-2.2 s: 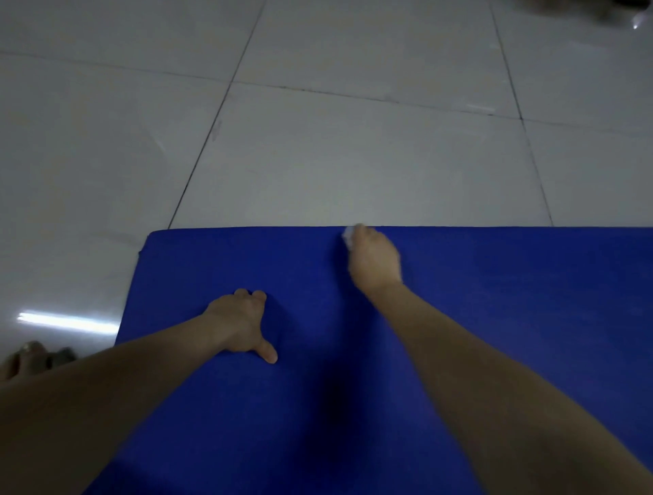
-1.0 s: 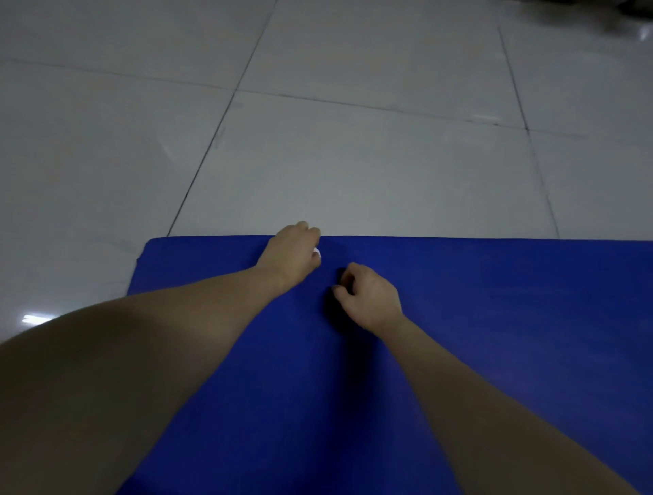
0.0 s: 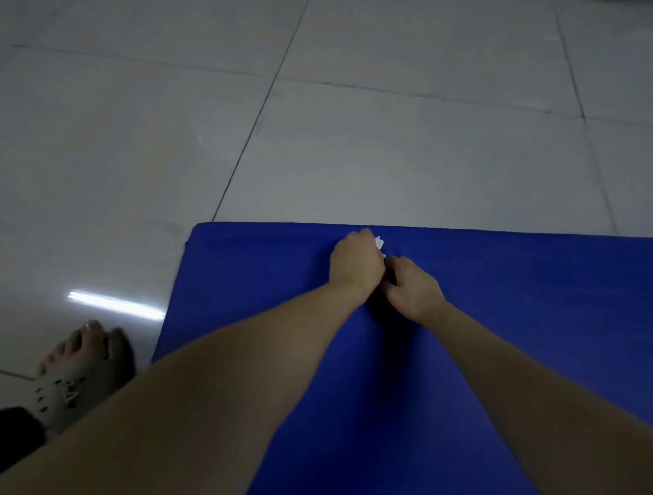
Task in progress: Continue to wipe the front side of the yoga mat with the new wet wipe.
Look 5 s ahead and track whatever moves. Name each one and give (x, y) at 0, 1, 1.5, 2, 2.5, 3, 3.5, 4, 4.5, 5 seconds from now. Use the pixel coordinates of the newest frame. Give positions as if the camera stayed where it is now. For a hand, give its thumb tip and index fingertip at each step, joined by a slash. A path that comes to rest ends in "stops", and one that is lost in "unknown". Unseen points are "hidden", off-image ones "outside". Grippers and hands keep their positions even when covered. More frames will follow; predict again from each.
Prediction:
white wet wipe: (380, 245) (366, 247) (276, 239) (219, 246) (393, 280) (196, 264) (339, 281) (273, 263) (258, 273) (337, 295)
left hand: (377, 241)/(366, 249) (357, 249)/(358, 247) (274, 236)/(265, 234) (216, 243)/(196, 249) (378, 278)/(374, 265) (193, 261)/(179, 269) (336, 279)/(320, 277) (271, 257)/(256, 258) (252, 272)/(234, 268) (333, 298)/(316, 300)
right hand: (385, 281)/(386, 281) (386, 281)/(385, 280) (387, 281)/(383, 281) (382, 364)/(428, 323) (381, 364)/(424, 321) (379, 363)/(423, 325) (380, 362)/(422, 327) (378, 363)/(419, 330) stops

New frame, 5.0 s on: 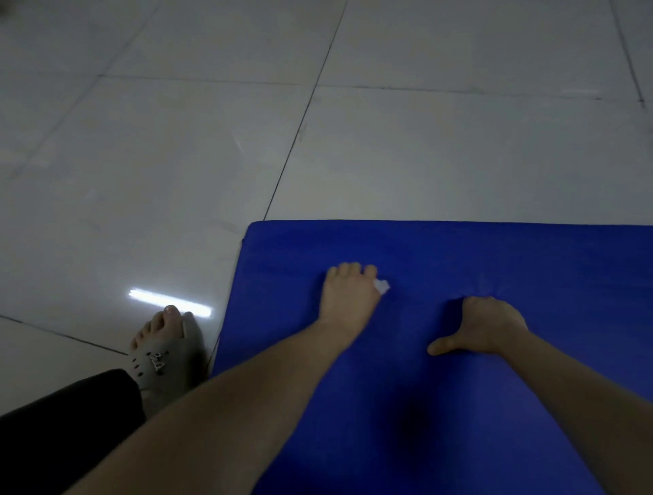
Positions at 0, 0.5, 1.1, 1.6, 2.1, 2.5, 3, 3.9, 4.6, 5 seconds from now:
white wet wipe: (381, 287) (281, 285) (366, 290) (297, 290) (418, 331) (262, 304) (294, 299) (335, 326) (337, 318) (410, 346)
left hand: (377, 290)/(361, 291) (281, 281)/(270, 295) (363, 290)/(348, 299) (284, 290)/(278, 295) (403, 328)/(395, 323) (249, 300)/(244, 309) (282, 301)/(276, 304) (328, 322)/(327, 317) (337, 312)/(325, 327) (407, 337)/(390, 339)
right hand: (424, 351)/(464, 325) (425, 352)/(467, 324) (425, 351)/(467, 325) (425, 351)/(469, 326) (426, 350)/(468, 326) (425, 350)/(470, 326) (426, 352)/(469, 327) (405, 421)/(453, 371) (415, 428)/(449, 371) (415, 431)/(441, 372)

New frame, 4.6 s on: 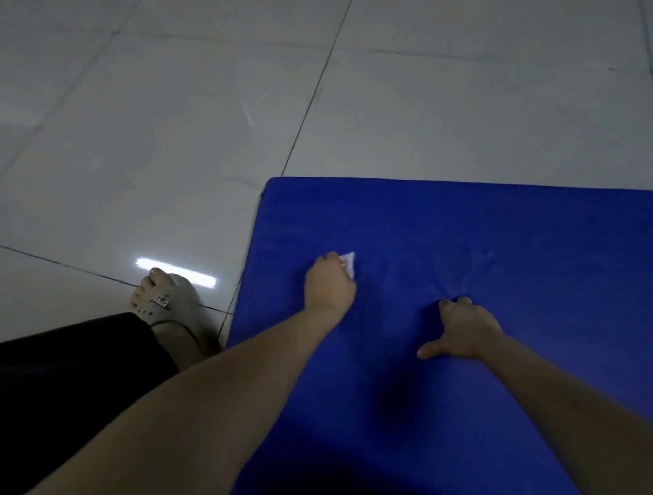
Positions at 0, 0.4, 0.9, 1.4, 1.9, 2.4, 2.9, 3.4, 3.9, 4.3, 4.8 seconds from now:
white wet wipe: (348, 263) (412, 288) (265, 276) (440, 297) (280, 290) (370, 300) (333, 312) (295, 296) (435, 329) (434, 339) (247, 321)
left hand: (348, 257)/(337, 271) (411, 280)/(395, 283) (262, 271)/(257, 286) (430, 313)/(426, 302) (275, 283)/(269, 286) (370, 294)/(357, 296) (331, 309)/(323, 317) (292, 291)/(285, 301) (429, 335)/(419, 339) (422, 338)/(418, 341) (244, 315)/(238, 321)
right hand: (414, 354)/(446, 312) (413, 356)/(439, 313) (412, 355)/(442, 311) (430, 335)/(430, 302) (414, 356)/(441, 317) (415, 355)/(442, 319) (414, 357)/(441, 319) (413, 356)/(441, 318) (431, 324)/(445, 316) (404, 382)/(446, 358) (398, 419)/(442, 370)

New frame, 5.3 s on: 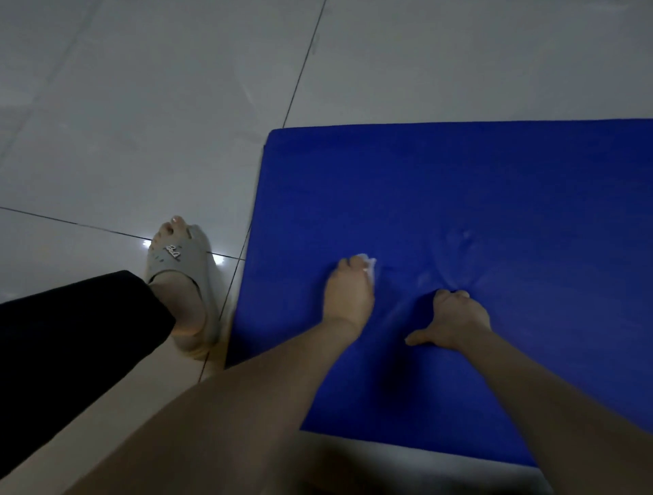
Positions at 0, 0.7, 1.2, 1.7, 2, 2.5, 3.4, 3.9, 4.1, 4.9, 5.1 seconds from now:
white wet wipe: (368, 266) (248, 274) (375, 280) (328, 288) (242, 284) (372, 290) (308, 303) (390, 344) (284, 327) (374, 354) (286, 330)
left hand: (366, 262)/(362, 269) (247, 284)/(243, 286) (366, 297)/(361, 282) (316, 303)/(317, 298) (242, 298)/(240, 293) (365, 302)/(363, 292) (307, 309)/(304, 312) (373, 343)/(372, 338) (283, 320)/(274, 326) (364, 351)/(366, 344) (279, 329)/(284, 326)
right hand: (403, 340)/(441, 303) (402, 339)/(441, 300) (404, 341)/(439, 305) (404, 340)/(439, 306) (403, 341)/(440, 309) (406, 341)/(438, 310) (405, 343)/(440, 312) (449, 337)/(445, 323) (442, 338)/(444, 324) (421, 323)/(432, 314) (424, 325)/(437, 318)

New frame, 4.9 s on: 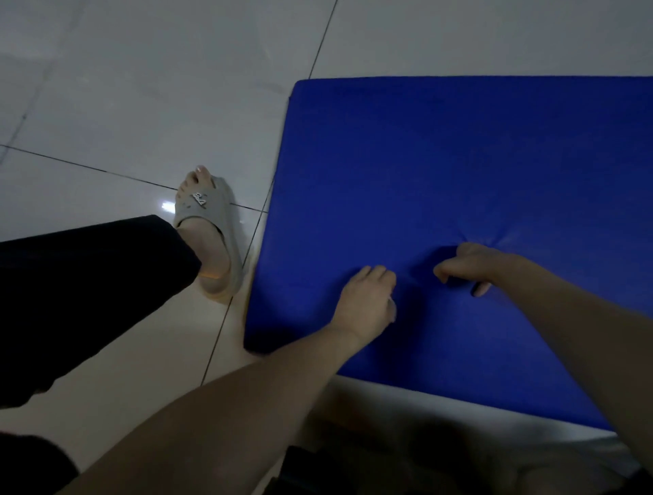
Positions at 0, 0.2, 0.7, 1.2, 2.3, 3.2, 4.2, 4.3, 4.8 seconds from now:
white wet wipe: (392, 305) (307, 280) (307, 280) hidden (379, 309) (315, 310) (263, 307) (263, 308) (264, 313)
left hand: (382, 302)/(384, 296) (300, 279)/(305, 276) (305, 279)/(301, 282) (393, 316)/(397, 311) (365, 316)/(367, 307) (309, 300)/(302, 305) (261, 307)/(253, 307) (273, 309)/(261, 309) (396, 369)/(400, 363)
right hand: (440, 279)/(452, 271) (443, 281)/(457, 275) (443, 276)/(461, 279) (436, 270)/(460, 282) (433, 360)/(476, 303) (433, 359)/(474, 307) stops

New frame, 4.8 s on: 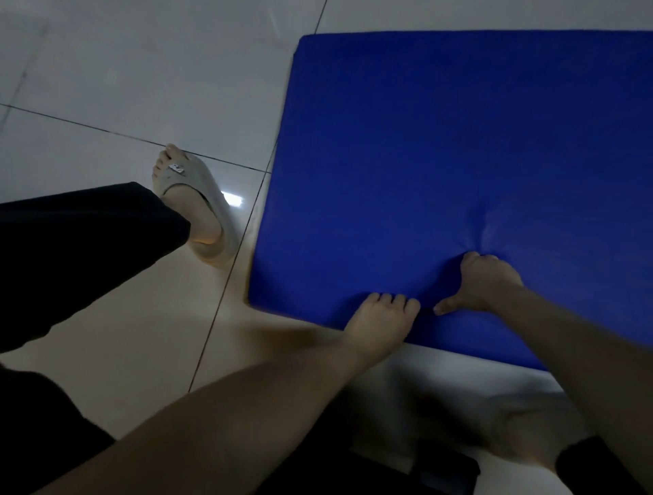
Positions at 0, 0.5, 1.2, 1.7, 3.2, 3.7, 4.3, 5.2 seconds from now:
white wet wipe: (267, 271) (267, 276) (350, 303) (272, 289) (283, 277) (262, 256) (194, 9) hidden
blue yoga mat: (462, 192) (462, 192) (462, 192) (462, 192) (495, 207) (493, 218) outside outside
left hand: (394, 324)/(398, 319) (268, 275)/(260, 272) (344, 306)/(342, 303) (272, 289)/(263, 289) (282, 270)/(259, 270) (262, 242)/(247, 244) outside/(183, 13) outside
right hand: (428, 314)/(470, 268) (430, 315)/(470, 270) (428, 311)/(469, 268) (436, 310)/(470, 277) (432, 281)/(444, 274) (277, 271)/(291, 230) (203, 10)/(250, 49) unknown

